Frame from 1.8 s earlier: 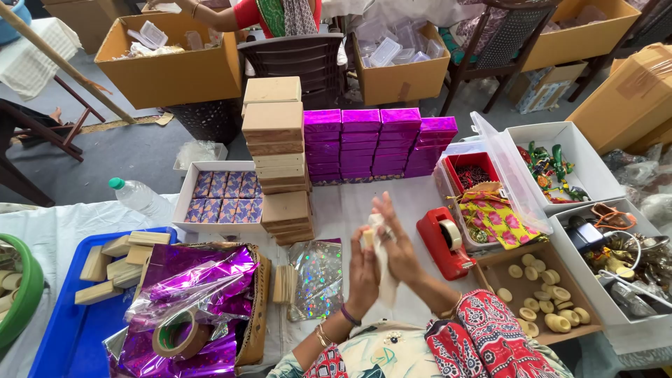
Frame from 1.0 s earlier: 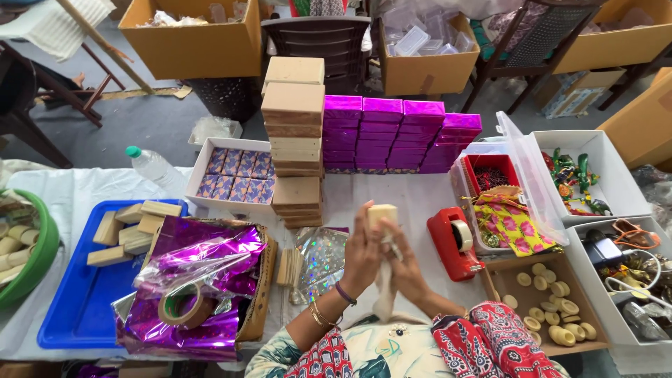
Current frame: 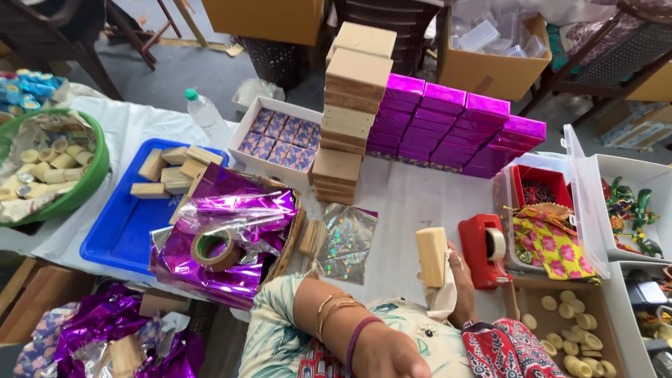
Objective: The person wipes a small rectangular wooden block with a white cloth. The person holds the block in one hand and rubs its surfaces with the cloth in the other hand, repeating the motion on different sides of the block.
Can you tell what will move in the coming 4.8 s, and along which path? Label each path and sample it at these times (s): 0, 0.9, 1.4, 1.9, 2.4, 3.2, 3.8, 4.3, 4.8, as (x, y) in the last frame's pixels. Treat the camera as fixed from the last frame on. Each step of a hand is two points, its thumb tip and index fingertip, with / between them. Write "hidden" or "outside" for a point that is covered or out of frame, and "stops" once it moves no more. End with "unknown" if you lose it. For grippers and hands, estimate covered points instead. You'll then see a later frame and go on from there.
small rectangular wooden block: (432, 256) (437, 234) (431, 211) (421, 206) (411, 212) (398, 203) (394, 195) (398, 201) (403, 207)
white cloth: (443, 293) (438, 247) (437, 229) (430, 215) (419, 215) (407, 221) (400, 214) (390, 202) (399, 203)
left hand: (404, 354)/(393, 368) (434, 235)/(436, 208) (425, 219)/(435, 192) (416, 219)/(422, 193) (416, 227)/(411, 199) (389, 206)/(404, 194) (387, 200)/(400, 190) (400, 214)/(406, 198) (376, 197)/(395, 190)
right hand: (453, 248)/(436, 236) (452, 218)/(441, 211) (430, 217)/(435, 195) (421, 223)/(425, 192) (415, 230)/(415, 198) (406, 229)/(406, 205) (404, 245)/(397, 219) (397, 248)/(391, 221) (402, 248)/(395, 230)

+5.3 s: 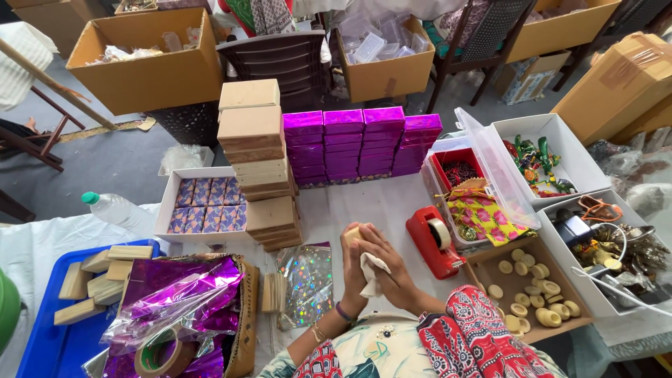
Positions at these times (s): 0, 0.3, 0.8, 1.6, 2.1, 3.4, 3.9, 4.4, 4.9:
small rectangular wooden block: (354, 239) (381, 265) (354, 236) (380, 245) (381, 249) (356, 237) stops
white cloth: (371, 273) (378, 229) (366, 243) (394, 207) (390, 214) (359, 256) stops
left hand: (348, 241)/(354, 221) (367, 248)/(372, 229) (344, 246)/(352, 220) (396, 258)/(373, 223) (374, 238)/(374, 226) (347, 230)/(354, 214) (346, 232)/(358, 216) stops
right hand: (372, 260)/(362, 240) (378, 220)/(373, 193) (360, 252)/(355, 219) (395, 209)/(397, 179) (385, 218)/(376, 203) (367, 256)/(352, 239) (367, 253)/(355, 233) (366, 257)/(353, 235) (370, 254)/(361, 228)

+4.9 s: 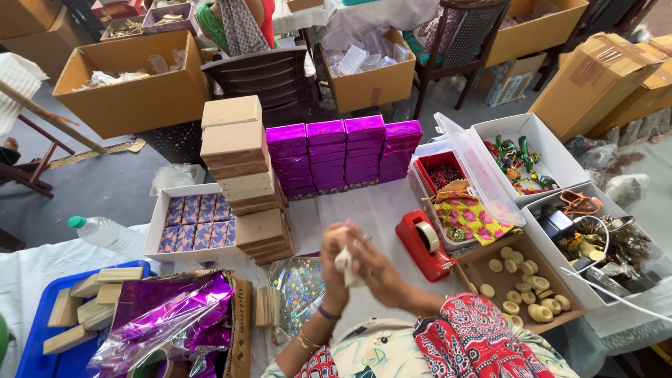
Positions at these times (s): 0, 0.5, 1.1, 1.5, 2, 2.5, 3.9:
small rectangular wooden block: (340, 244) (336, 237) (341, 236) (362, 242) (369, 257) (363, 266) (342, 279)
white cloth: (346, 266) (348, 254) (357, 246) (381, 219) (386, 231) (360, 230) (356, 262)
left hand: (329, 243)/(341, 227) (326, 243)/(337, 228) (326, 236)/(339, 224) (354, 242)/(356, 231) (366, 253)/(364, 234) (347, 250)/(345, 234) (332, 268)/(336, 266)
right hand: (355, 261)/(345, 236) (355, 249)/(343, 224) (359, 246)/(350, 229) (392, 222)/(378, 210) (372, 230)/(378, 228) (364, 240)/(353, 220) (348, 285)/(361, 265)

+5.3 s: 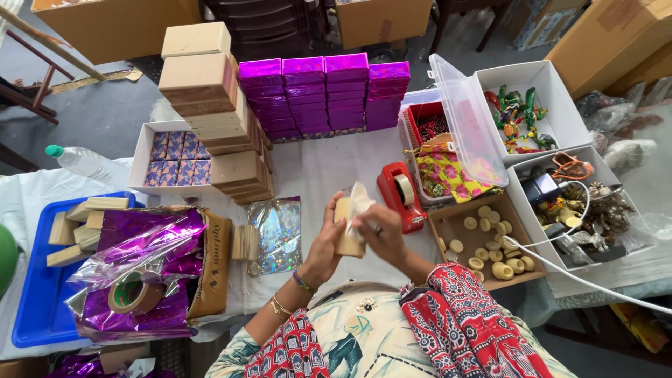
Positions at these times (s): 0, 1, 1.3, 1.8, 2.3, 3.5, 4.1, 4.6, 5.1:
small rectangular wooden block: (349, 228) (366, 230) (362, 216) (331, 187) (340, 203) (320, 200) (341, 215) (345, 211) (336, 214)
white cloth: (360, 205) (375, 191) (370, 187) (348, 202) (346, 196) (332, 208) (347, 180) (351, 182) (350, 191)
left hand: (342, 219)/(342, 195) (356, 213)/(359, 200) (352, 200)/(355, 187) (322, 178)/(326, 166) (329, 192)/(335, 179) (308, 192)/(316, 179) (327, 197)/(334, 185) (331, 193)/(341, 181) (326, 199)/(335, 188)
right hand: (356, 221)/(361, 219) (373, 204)/(369, 195) (367, 209)/(363, 199) (345, 219)/(341, 203) (344, 211)/(341, 204) (330, 225)/(324, 211) (340, 202)/(335, 189) (350, 199)/(346, 186) (344, 213)/(339, 202)

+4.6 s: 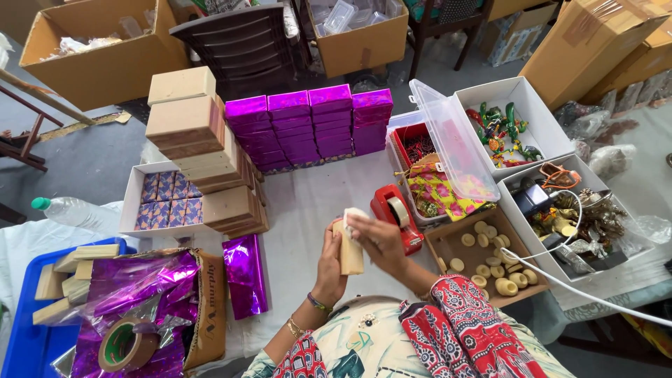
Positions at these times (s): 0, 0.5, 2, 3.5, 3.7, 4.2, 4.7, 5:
small rectangular wooden block: (350, 249) (341, 253) (328, 236) (360, 250) (354, 242) (361, 253) (360, 265) (358, 249)
white cloth: (354, 220) (354, 230) (345, 252) (361, 222) (358, 214) (359, 217) (360, 238) (366, 222)
left hand: (335, 232)/(343, 218) (329, 239)/(337, 226) (315, 232)/(322, 214) (351, 235)/(352, 218) (344, 230)/(345, 214) (348, 233)/(355, 222) (347, 247)/(363, 248) (372, 256)/(361, 239)
right hand: (354, 237)/(349, 225) (349, 253)/(344, 242) (339, 270)/(346, 264) (356, 223)/(351, 203) (364, 219)/(357, 196) (365, 222)/(360, 205) (362, 231)/(360, 235) (363, 219)/(362, 219)

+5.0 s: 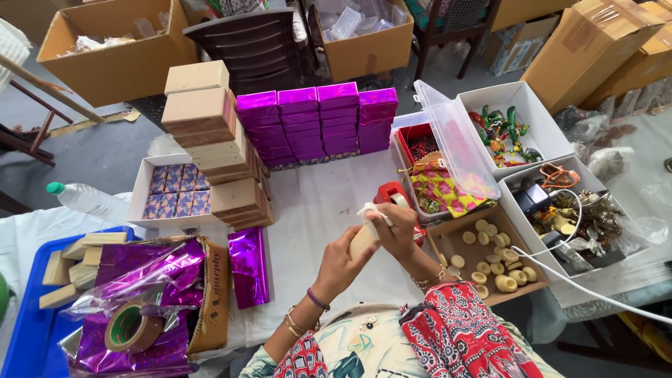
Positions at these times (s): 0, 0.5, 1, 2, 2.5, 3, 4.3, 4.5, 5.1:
small rectangular wooden block: (364, 240) (339, 227) (361, 243) (369, 241) (346, 219) (353, 226) (351, 235) (360, 238) (362, 237)
white cloth: (373, 214) (352, 217) (356, 206) (367, 200) (372, 226) (373, 209) (360, 216) (361, 212) (367, 206)
left hand: (378, 248)/(367, 231) (343, 234)/(326, 209) (347, 240)/(335, 214) (358, 236)/(348, 211) (346, 221)/(339, 210) (355, 226)/(348, 223) (343, 223)/(341, 206) (347, 228)/(348, 210) (352, 225)/(348, 207)
right hand: (370, 211)/(370, 211) (349, 228)/(345, 208) (357, 214)/(353, 194) (372, 209)/(365, 194) (375, 225)/(369, 216) (358, 238)/(368, 209) (360, 223)/(346, 203) (360, 224)/(346, 206) (359, 216)/(345, 198)

